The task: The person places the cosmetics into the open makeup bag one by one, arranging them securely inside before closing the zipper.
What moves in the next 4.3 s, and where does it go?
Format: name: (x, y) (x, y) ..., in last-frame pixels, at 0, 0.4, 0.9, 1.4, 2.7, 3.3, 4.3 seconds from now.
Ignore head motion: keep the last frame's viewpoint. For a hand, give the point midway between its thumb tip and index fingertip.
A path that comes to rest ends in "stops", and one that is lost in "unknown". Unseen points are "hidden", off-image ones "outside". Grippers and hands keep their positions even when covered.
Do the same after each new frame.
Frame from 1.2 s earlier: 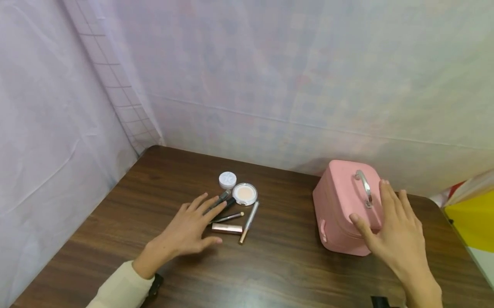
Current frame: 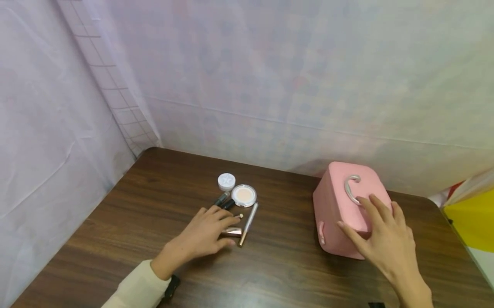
pink makeup bag: (350, 210) (345, 215) (339, 221) (333, 224) (336, 223) (341, 225) hidden
left hand: (245, 228) (245, 230) (249, 235) (238, 231) (229, 232) (230, 233) unknown
right hand: (352, 210) (350, 217) (344, 226) (347, 235) (358, 229) (388, 222) unknown

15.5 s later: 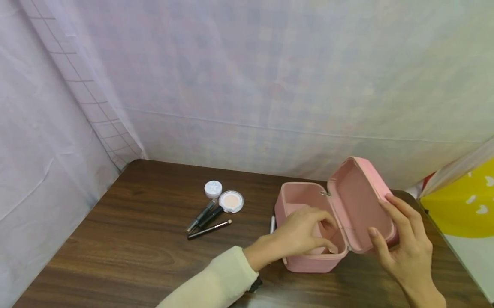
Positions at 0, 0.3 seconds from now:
left hand: (339, 235) (322, 219)

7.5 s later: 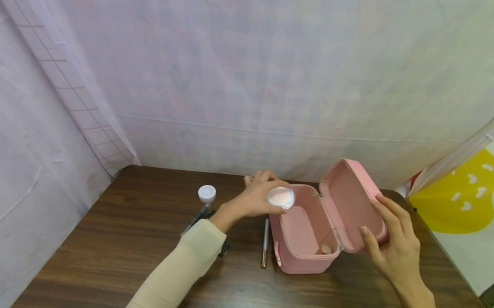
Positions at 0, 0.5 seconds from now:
round powder compact: (281, 198) (293, 205)
left hand: (295, 199) (306, 206)

